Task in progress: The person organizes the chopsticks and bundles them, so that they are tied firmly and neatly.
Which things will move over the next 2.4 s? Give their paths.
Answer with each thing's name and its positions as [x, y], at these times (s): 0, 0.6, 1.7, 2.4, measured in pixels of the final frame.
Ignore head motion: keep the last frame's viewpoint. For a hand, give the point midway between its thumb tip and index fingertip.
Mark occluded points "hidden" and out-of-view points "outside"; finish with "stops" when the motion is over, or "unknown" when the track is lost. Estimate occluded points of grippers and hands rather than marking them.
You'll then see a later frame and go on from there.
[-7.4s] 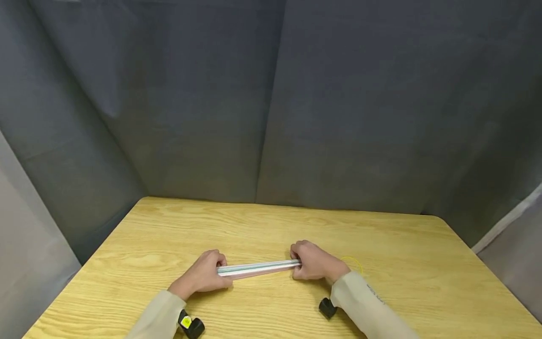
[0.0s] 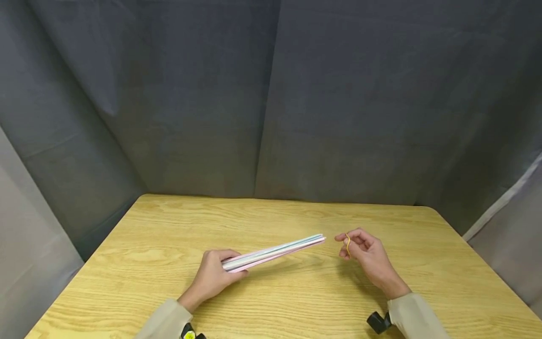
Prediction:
bundle of pastel chopsticks: [273, 253] [276, 256] [286, 253] [277, 239]
yellow rubber band: [348, 245] [342, 237] [318, 245] [309, 239]
left hand: [256, 264] [259, 265] [268, 264] [265, 259]
right hand: [349, 239] [343, 231] [318, 239] [321, 244]

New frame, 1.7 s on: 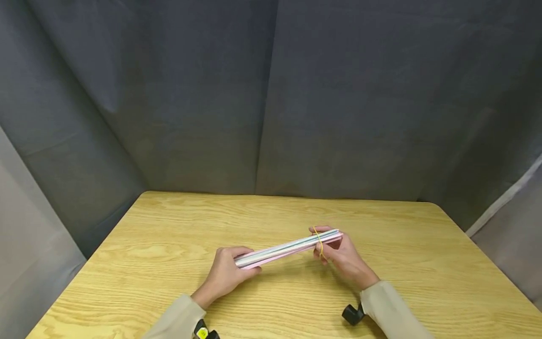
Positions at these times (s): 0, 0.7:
bundle of pastel chopsticks: [287, 250] [278, 235]
yellow rubber band: [319, 242] [310, 235]

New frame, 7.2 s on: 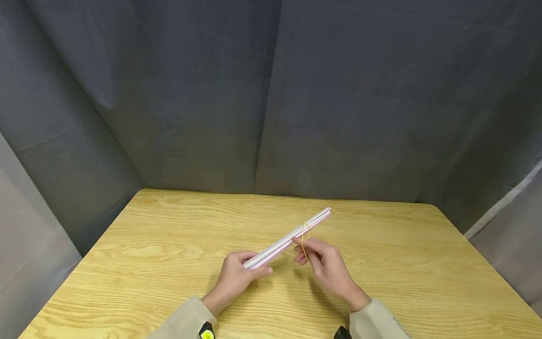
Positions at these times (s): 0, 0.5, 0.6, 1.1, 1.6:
yellow rubber band: [305, 241] [312, 236] [313, 237] [321, 237] hidden
right hand: [304, 243] [318, 229] [319, 228] [332, 221] unknown

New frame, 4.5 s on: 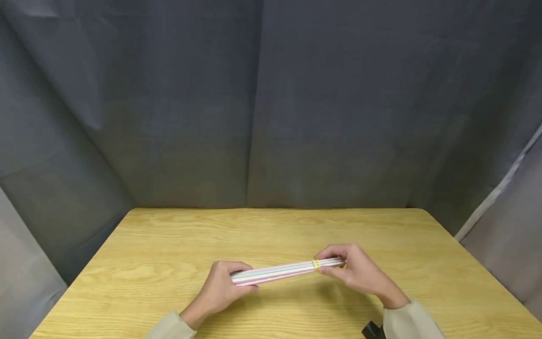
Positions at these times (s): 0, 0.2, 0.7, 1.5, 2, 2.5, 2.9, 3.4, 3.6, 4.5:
left hand: [268, 279] [268, 281] [270, 284] [264, 285] [267, 282] [274, 281] [279, 281] [273, 279] stops
right hand: [322, 263] [321, 265] [316, 271] [318, 270] [315, 265] [313, 268] [311, 268] [320, 270] [319, 271] [314, 271]

